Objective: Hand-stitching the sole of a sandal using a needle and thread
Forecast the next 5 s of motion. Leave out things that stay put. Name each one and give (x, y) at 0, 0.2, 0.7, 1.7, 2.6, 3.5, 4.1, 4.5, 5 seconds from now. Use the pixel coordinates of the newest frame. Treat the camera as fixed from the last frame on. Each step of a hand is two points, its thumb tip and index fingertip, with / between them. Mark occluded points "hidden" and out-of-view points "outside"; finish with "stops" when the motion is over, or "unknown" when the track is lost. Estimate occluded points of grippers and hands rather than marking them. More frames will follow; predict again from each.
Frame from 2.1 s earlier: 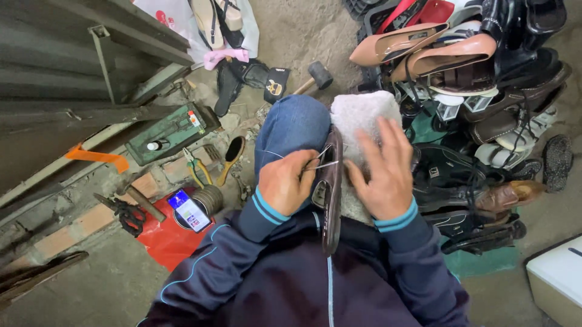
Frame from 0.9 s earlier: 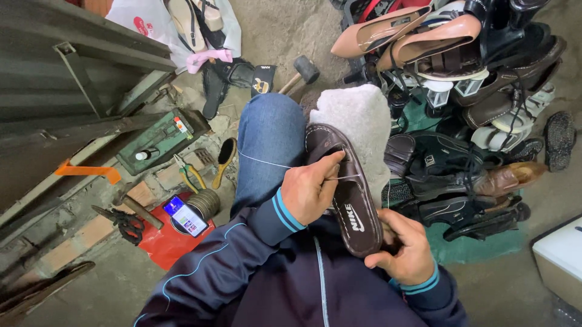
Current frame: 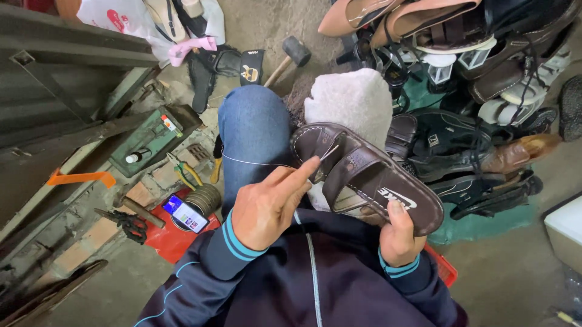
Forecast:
brown Nike slide sandal with white stitching: (366, 177) (365, 178) (362, 179) (334, 181) (315, 190) (305, 199) (306, 193) (301, 193) (301, 195)
stitching awl needle: (321, 159) (324, 154) (325, 149) (310, 139) (297, 144) (302, 151) (297, 148) (275, 157) (265, 170)
white thread: (259, 163) (259, 163) (259, 163) (259, 163) (259, 163) (326, 153) (321, 147) (306, 149) (278, 156)
left hand: (304, 185)/(315, 162) (305, 176)/(321, 159) (305, 169)/(320, 145) (282, 145)/(309, 134) (289, 152)/(294, 142) (302, 152)/(293, 156) (302, 152)/(286, 154) (288, 165)/(249, 177) (259, 175)/(244, 193)
right hand: (397, 203)/(411, 181) (394, 208)/(413, 188) (384, 207)/(394, 176) (344, 199)/(336, 161) (329, 206)/(326, 171) (340, 163)/(330, 157) (334, 154)/(325, 130) (316, 153)/(308, 130) (343, 197)/(330, 193)

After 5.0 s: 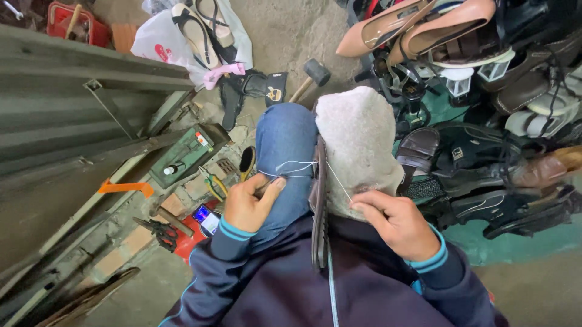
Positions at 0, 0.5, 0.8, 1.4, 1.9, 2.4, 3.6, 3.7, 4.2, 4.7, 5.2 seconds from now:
brown Nike slide sandal with white stitching: (319, 202) (319, 202) (336, 198) (353, 191) (351, 192) (355, 189) (350, 183) (353, 183) (303, 199) (303, 199) (316, 196)
stitching awl needle: (286, 178) (292, 181) (300, 182) (325, 176) (329, 185) (323, 163) (289, 183) (289, 194) (96, 221) (225, 187) (310, 188)
white thread: (298, 165) (303, 162) (310, 169) (326, 160) (329, 157) (335, 153) (316, 161) (316, 167) (257, 167) (282, 163) (336, 167)
left hand: (281, 182)/(266, 199) (296, 182)/(303, 162) (306, 184)/(298, 195) (323, 175)/(319, 178) (321, 180)/(322, 160) (331, 162)/(332, 166) (302, 183)/(304, 185) (305, 196)/(302, 201) (115, 200)/(120, 224) (240, 171)/(239, 156) (310, 184)/(316, 169)
right hand: (359, 202)/(346, 199) (326, 309)/(330, 245) (332, 250)/(354, 194) (375, 229)/(368, 201) (382, 230)/(372, 200) (384, 227)/(380, 195) (376, 217)/(374, 192) (379, 215)/(376, 192) (389, 220)/(380, 205) (400, 170)/(405, 163) (378, 189)/(375, 212)

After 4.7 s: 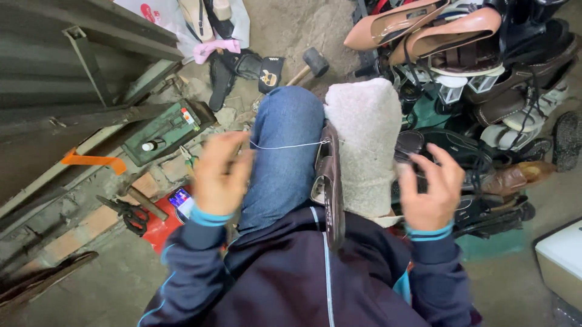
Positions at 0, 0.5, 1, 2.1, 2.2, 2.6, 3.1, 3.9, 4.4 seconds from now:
brown Nike slide sandal with white stitching: (329, 186) (332, 182) (345, 185) (370, 188) (366, 177) (374, 184) (367, 178) (380, 174) (400, 177)
stitching awl needle: (229, 165) (316, 175) (331, 179) (344, 165) (348, 166) (348, 167) (352, 169) (312, 134) (362, 156)
white thread: (291, 146) (350, 155) (358, 161) (275, 151) (277, 152) (279, 151) (279, 155) (364, 146) (364, 146)
left hand: (246, 150)/(248, 134) (315, 172)/(324, 156) (319, 178)/(336, 156) (338, 172)/(354, 149) (342, 171)/(355, 149) (341, 170)/(354, 151) (349, 171)/(360, 150) (296, 157)/(308, 142) (340, 176)/(354, 162)
right hand: (405, 165)/(411, 159) (400, 179)/(390, 202) (400, 217)/(386, 176) (366, 211)/(372, 188) (350, 179)/(357, 166) unknown

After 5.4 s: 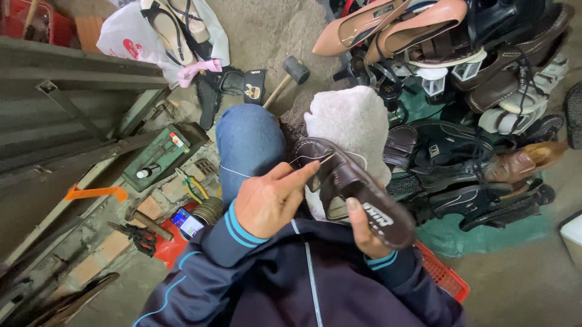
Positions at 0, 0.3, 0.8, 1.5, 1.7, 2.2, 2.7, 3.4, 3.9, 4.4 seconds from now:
brown Nike slide sandal with white stitching: (355, 191) (326, 195) (334, 184) (328, 188) (325, 189) (322, 193) (299, 214) (298, 222) (302, 217) (307, 216)
stitching awl needle: (321, 163) (303, 160) (312, 151) (312, 154) (310, 154) (310, 155) (284, 172) (286, 180) (295, 178) (297, 181)
white thread: (298, 160) (298, 160) (298, 160) (298, 160) (298, 160) (298, 160) (298, 160) (298, 160) (319, 183) (316, 179)
left hand: (299, 185)/(318, 167) (277, 175)/(298, 159) (287, 162)/(308, 150) (290, 167)/(311, 151) (290, 166)/(312, 149) (293, 167)/(315, 155) (282, 182)/(276, 166) (290, 185)/(281, 185) (294, 182)/(287, 181) (302, 191)/(295, 181)
right hand: (350, 196)/(363, 181) (317, 205)/(336, 178) (336, 201)/(335, 168) (332, 201)/(337, 168) (333, 207)/(333, 169) (320, 201)/(325, 168) (338, 220)/(346, 211) (348, 196)/(335, 178) (333, 196)/(328, 191) (324, 187)/(315, 171)

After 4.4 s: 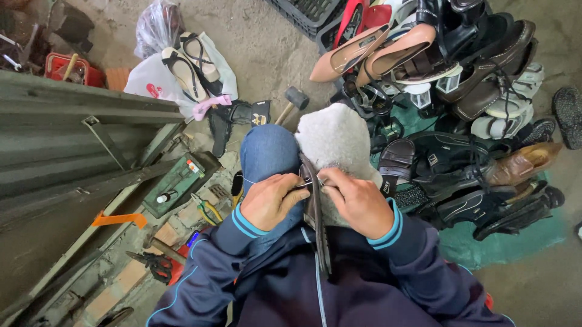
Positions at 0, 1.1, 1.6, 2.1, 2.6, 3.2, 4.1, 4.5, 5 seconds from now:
brown Nike slide sandal with white stitching: (315, 213) (313, 211) (319, 210) (325, 210) (325, 207) (317, 207) (323, 207) (325, 207) (327, 200)
stitching awl needle: (304, 184) (274, 199) (295, 200) (312, 195) (208, 217) (246, 206) (312, 214) (315, 213) (298, 182)
white thread: (320, 182) (286, 184) (300, 190) (303, 177) (266, 190) (279, 179) (317, 174) (254, 173) (282, 157)
left hand: (308, 193)/(302, 185) (279, 203)/(277, 222) (295, 206)/(280, 222) (308, 185)/(307, 175) (216, 215)/(217, 227) (262, 195)/(260, 177) (307, 204)/(314, 191) (309, 202)/(317, 190) (285, 196)/(293, 181)
right hand: (328, 189)/(319, 174) (339, 215)/(340, 215) (317, 229)/(330, 178) (328, 223)/(334, 205) (330, 221)/(336, 196) (372, 175)/(374, 168) (360, 189)/(350, 197) (343, 204)/(346, 218) (338, 253)/(341, 201)

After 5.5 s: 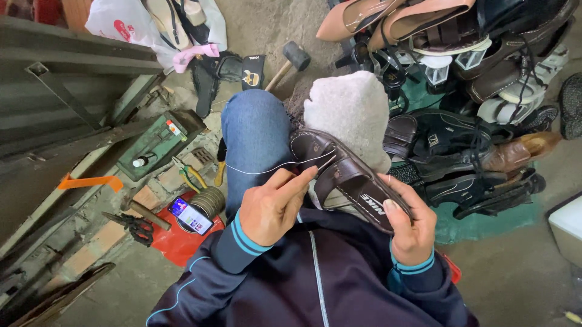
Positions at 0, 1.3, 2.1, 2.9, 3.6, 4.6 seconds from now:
brown Nike slide sandal with white stitching: (349, 180) (350, 178) (343, 186) (354, 173) (329, 187) (316, 190)
stitching awl needle: (322, 166) (328, 161) (320, 159) (326, 149) (314, 159) (301, 168)
white thread: (282, 164) (282, 164) (282, 164) (282, 164) (282, 164) (341, 164)
left hand: (302, 188)/(314, 173) (304, 180)/(323, 166) (287, 182)/(313, 157) (303, 157)/(327, 143) (307, 164)/(306, 160) (308, 179)/(292, 167)
right hand: (387, 202)/(380, 178) (386, 199)/(377, 176) (336, 224)/(355, 174) (349, 212)/(354, 161) (380, 154)/(384, 141) (339, 178)/(331, 153)

